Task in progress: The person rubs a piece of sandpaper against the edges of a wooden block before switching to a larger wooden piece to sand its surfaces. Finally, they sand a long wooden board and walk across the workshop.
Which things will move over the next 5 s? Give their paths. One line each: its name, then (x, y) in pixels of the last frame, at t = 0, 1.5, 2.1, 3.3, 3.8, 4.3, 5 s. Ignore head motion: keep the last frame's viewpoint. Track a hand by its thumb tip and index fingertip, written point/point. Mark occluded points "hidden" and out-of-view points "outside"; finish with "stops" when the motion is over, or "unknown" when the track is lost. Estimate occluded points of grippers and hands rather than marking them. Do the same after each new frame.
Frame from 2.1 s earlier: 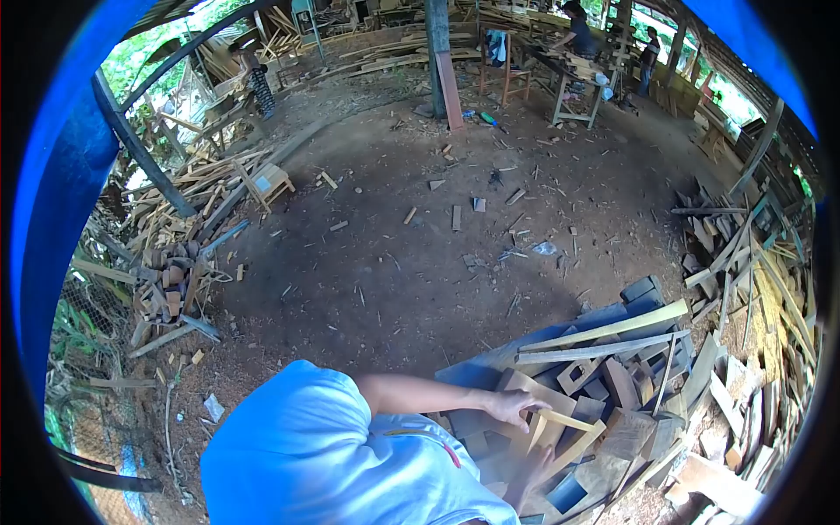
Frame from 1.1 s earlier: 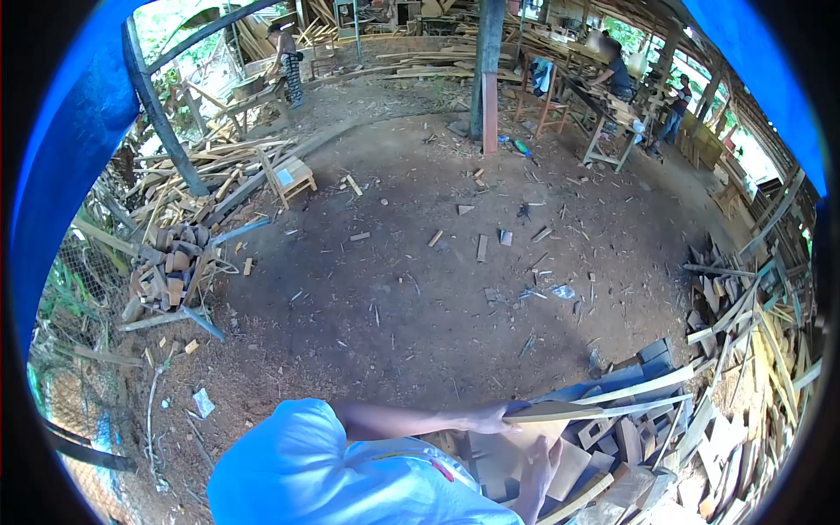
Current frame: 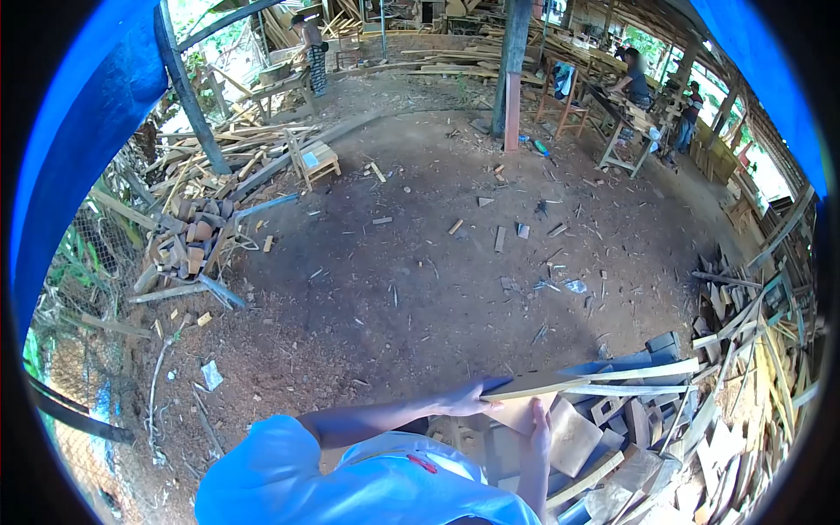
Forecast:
wooden block with upright angled fin: (522, 403) (412, 376) (339, 380) outside (514, 509) (512, 426) (548, 477)
left hand: (506, 410)/(514, 381) (388, 381)/(392, 365) (333, 378)/(323, 374) outside/(497, 521) (512, 521)/(529, 491) (493, 423)/(500, 405) (541, 458)/(544, 455)
right hand: (540, 403)/(537, 396) (419, 390)/(439, 371) (358, 392)/(378, 371) outside (515, 519)/(511, 508) (525, 440)/(514, 429) (552, 496)/(543, 491)

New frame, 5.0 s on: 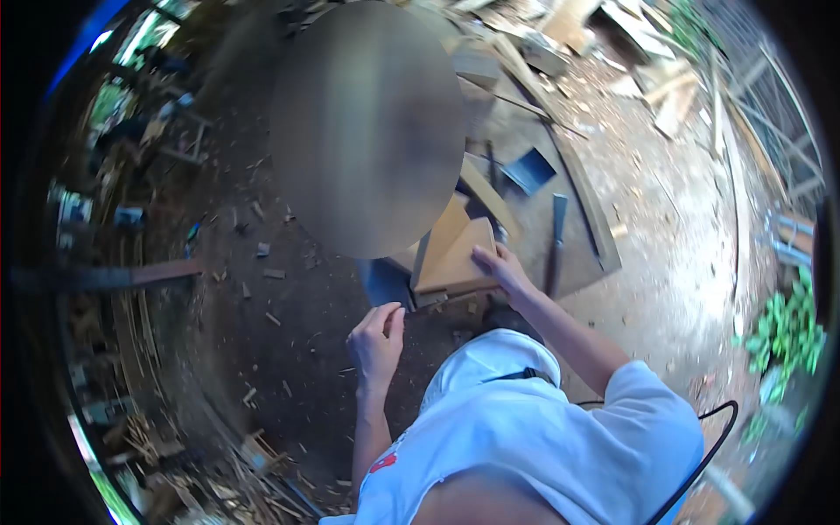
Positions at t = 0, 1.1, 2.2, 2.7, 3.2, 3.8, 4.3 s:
wooden block with upright angled fin: (453, 255) (525, 113) stops
dark blue sandpaper sheet: (529, 171) (529, 160) (451, 206) (428, 230) (429, 231) (435, 236) (433, 220)
left hand: (400, 311)/(397, 305) (434, 276)/(430, 268) (391, 319)/(386, 306) (307, 392)/(304, 384) (283, 384)/(279, 377) (245, 312)/(245, 303) (256, 256)/(262, 247)
right hand: (476, 248)/(478, 247) (515, 157)/(552, 139) (444, 231)/(438, 200) (431, 261)/(423, 227) (428, 261)/(430, 229) (419, 252)/(435, 230) (413, 229)/(432, 233)

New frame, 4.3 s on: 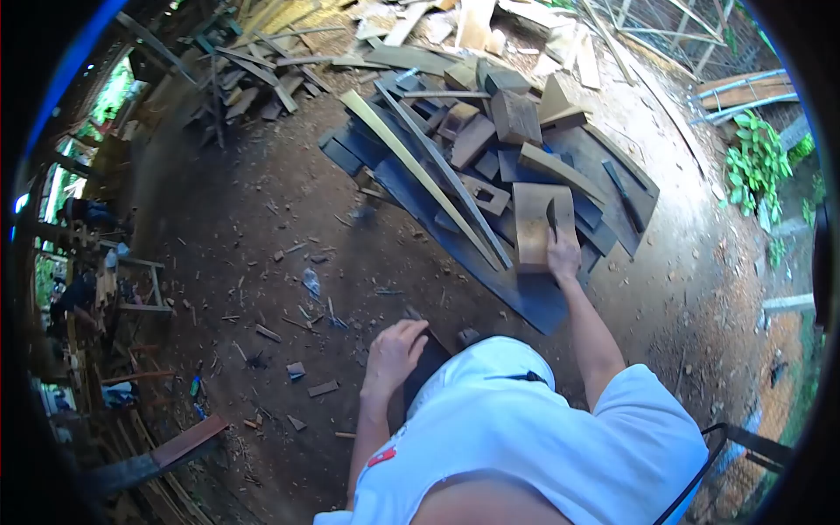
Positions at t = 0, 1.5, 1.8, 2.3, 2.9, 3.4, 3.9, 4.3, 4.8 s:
dark blue sandpaper sheet: (551, 218) (379, 54) (425, 73) (430, 49) (427, 14) (493, 68) (404, 64) (163, 38) hidden
left hand: (425, 339)/(425, 324) (369, 117)/(388, 125) (401, 117)/(409, 126) (428, 129)/(429, 138) (481, 139)/(492, 126) (453, 139)/(462, 133) (357, 109)/(366, 107) (111, 119)/(110, 115) (112, 109)/(101, 115)
right hand: (550, 230)/(557, 228) (375, 135)/(378, 116) (431, 117)/(438, 105) (562, 171)/(569, 177) (525, 120)/(526, 124) (557, 165)/(566, 162) (482, 156)/(503, 148) (317, 115)/(321, 98) (281, 120)/(282, 110)

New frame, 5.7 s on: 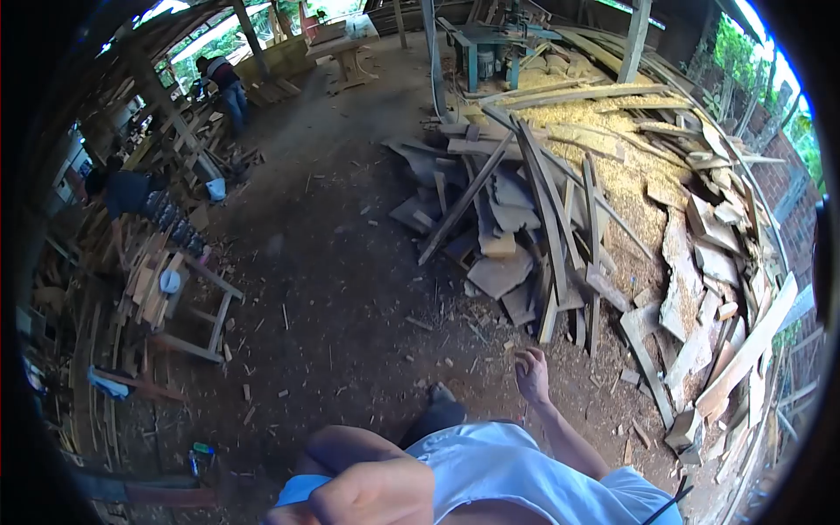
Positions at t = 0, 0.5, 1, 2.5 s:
left hand: outside (268, 125)/(256, 129) (294, 53)/(283, 47) (318, 13)/(317, 13)
right hand: (516, 366)/(516, 355) (450, 251)/(449, 246) (373, 148)/(371, 146) (373, 89)/(375, 92)

